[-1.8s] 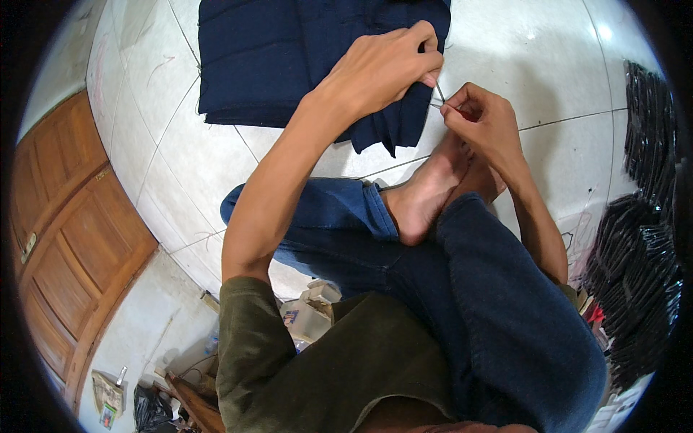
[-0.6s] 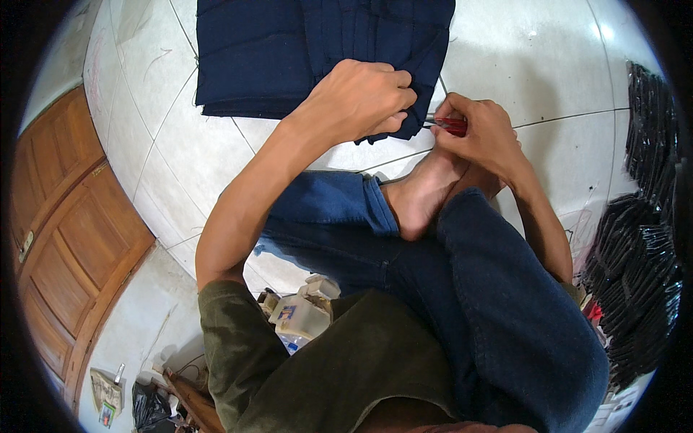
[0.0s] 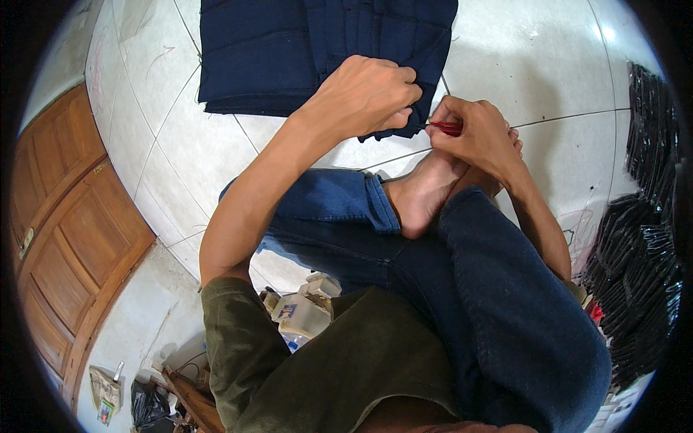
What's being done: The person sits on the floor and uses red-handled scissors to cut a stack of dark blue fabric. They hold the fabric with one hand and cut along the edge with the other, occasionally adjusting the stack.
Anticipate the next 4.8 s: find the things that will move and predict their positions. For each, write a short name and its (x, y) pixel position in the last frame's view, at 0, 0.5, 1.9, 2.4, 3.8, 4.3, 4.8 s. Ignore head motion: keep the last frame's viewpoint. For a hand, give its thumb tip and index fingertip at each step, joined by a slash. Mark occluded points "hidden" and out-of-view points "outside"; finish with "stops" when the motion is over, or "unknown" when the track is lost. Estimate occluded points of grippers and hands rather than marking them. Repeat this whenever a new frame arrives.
stack of dark blue fabric: (323, 48) (324, 48) (326, 45) (322, 39) (323, 40) (317, 25) (317, 25)
red-handled thread scissors: (444, 127) (471, 116) (458, 84) (493, 65) (464, 23) (557, 79) (566, 160)
left hand: (401, 112)/(399, 98) (390, 128)/(393, 119) (405, 131)/(404, 117) (447, 63)/(463, 47) (438, 58)/(434, 46) (405, 52)/(379, 25) (439, 41)/(428, 14)
right hand: (431, 133)/(440, 126) (460, 121)/(464, 116) (454, 84)/(459, 92) (492, 62)/(491, 76) (459, 25)/(470, 41) (543, 72)/(549, 74) (562, 144)/(565, 147)

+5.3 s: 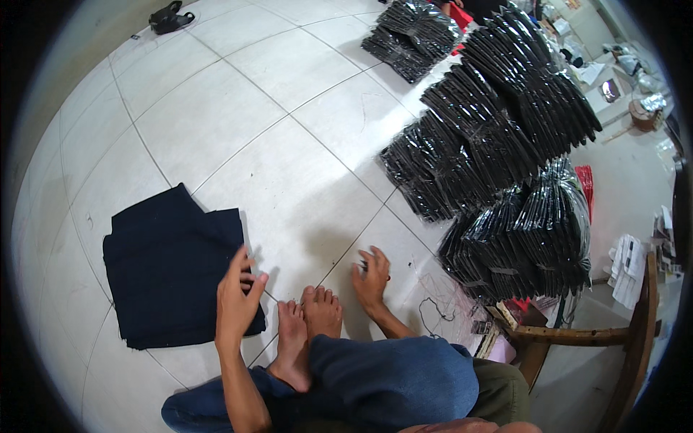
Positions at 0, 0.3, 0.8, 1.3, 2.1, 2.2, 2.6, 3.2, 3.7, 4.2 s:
stack of dark blue fabric: (179, 271) (179, 271) (196, 260) (192, 255) (184, 262) (182, 252) (182, 257) (189, 259) (190, 258) (185, 263)
red-handled thread scissors: (364, 266) (364, 266) (364, 266) (364, 266) (364, 266) (364, 266) (364, 266) (311, 271) (239, 307) (218, 288)
left hand: (256, 276)/(234, 245) (182, 324)/(168, 341) (149, 252)/(127, 239) (181, 195)/(173, 179) (162, 262)/(129, 258) (157, 248)/(124, 242) (206, 298)/(203, 290) (236, 300)/(234, 293) (226, 306)/(224, 292) (214, 293)/(208, 287)
right hand: (352, 265)/(361, 251) (256, 222)/(261, 197) (281, 376)/(274, 377) (287, 257)/(284, 256) (248, 274)/(258, 274) (247, 270)/(253, 271) (363, 260)/(367, 246) (316, 270)/(315, 258) (249, 300)/(240, 296) (228, 283)/(230, 270)

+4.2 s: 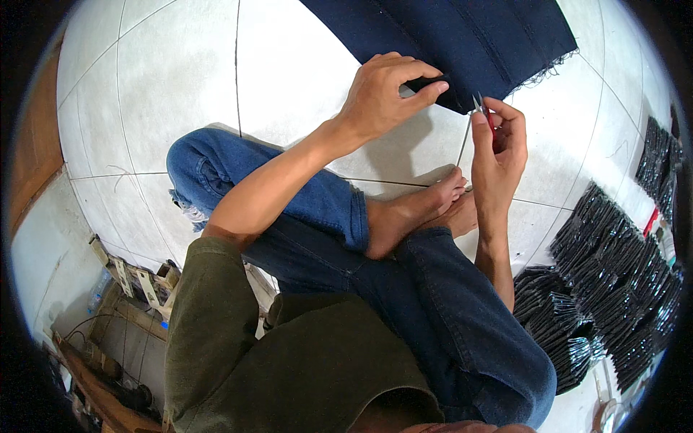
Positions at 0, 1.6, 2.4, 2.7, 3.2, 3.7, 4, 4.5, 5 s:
stack of dark blue fabric: (449, 32) (432, 39) (470, 23) (481, 25) (482, 26) (442, 14) (429, 19) (443, 26) (438, 26)
red-handled thread scissors: (484, 115) (492, 160) (527, 168) (521, 119) (469, 148) (529, 216) (531, 205) (480, 118) (504, 146)
left hand: (441, 94)/(436, 78) (386, 137)/(401, 131) (471, 162)/(473, 154) (477, 162)/(481, 156) (482, 123)/(484, 114) (429, 68)/(414, 18) (390, 96)/(378, 51) (474, 25)/outside (469, 43)/(485, 22)
right hand: (476, 113)/(487, 105) (469, 141)/(480, 124) (499, 149)/(518, 138) (498, 106)/(510, 99) (443, 131)/(447, 112) (514, 190)/(509, 187) (519, 179)/(522, 171) (447, 102)/(440, 102) (477, 123)/(471, 120)

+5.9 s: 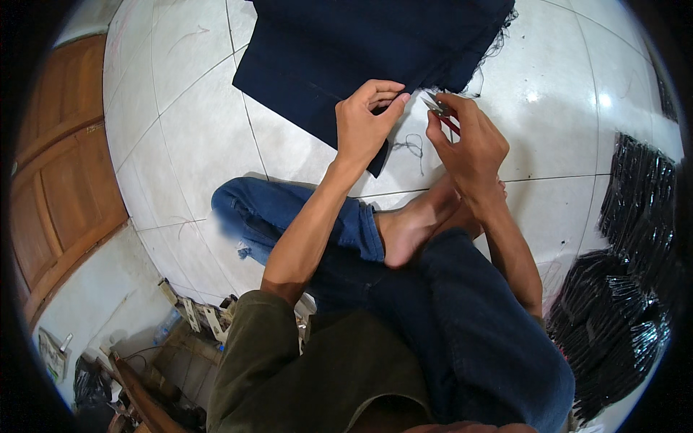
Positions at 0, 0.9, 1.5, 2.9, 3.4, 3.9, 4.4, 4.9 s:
red-handled thread scissors: (443, 116) (426, 111) (426, 114) (468, 111) (467, 99) (477, 95) (467, 101) (465, 103)
left hand: (407, 97)/(398, 89) (402, 107)/(398, 101) (407, 112)/(402, 104) (445, 86)/(438, 81) (445, 83)/(435, 79) (447, 83)/(435, 79) (444, 77)/(433, 75) unknown
right hand: (435, 113)/(442, 96) (420, 114)/(423, 98) (418, 113)/(426, 100) (444, 96)/(440, 97) (444, 91)/(440, 93) (456, 87)/(451, 90) (435, 93)/(437, 96) (445, 88)/(440, 91)

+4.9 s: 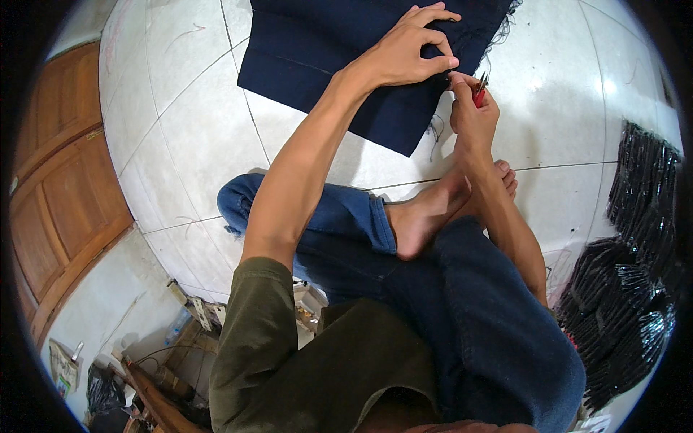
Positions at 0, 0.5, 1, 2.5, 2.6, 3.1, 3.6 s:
stack of dark blue fabric: (369, 48) (368, 48) (370, 48) (370, 47) (370, 47) (382, 32) (378, 33)
red-handled thread scissors: (480, 92) (484, 91) (522, 98) (572, 139) (576, 159) (562, 156) (580, 147)
right hand: (453, 76)/(448, 79) (458, 76)/(451, 77) (488, 83)/(486, 79) (563, 121)/(559, 112) (569, 139)/(563, 129) (537, 150)/(553, 148) (428, 152)/(436, 145)

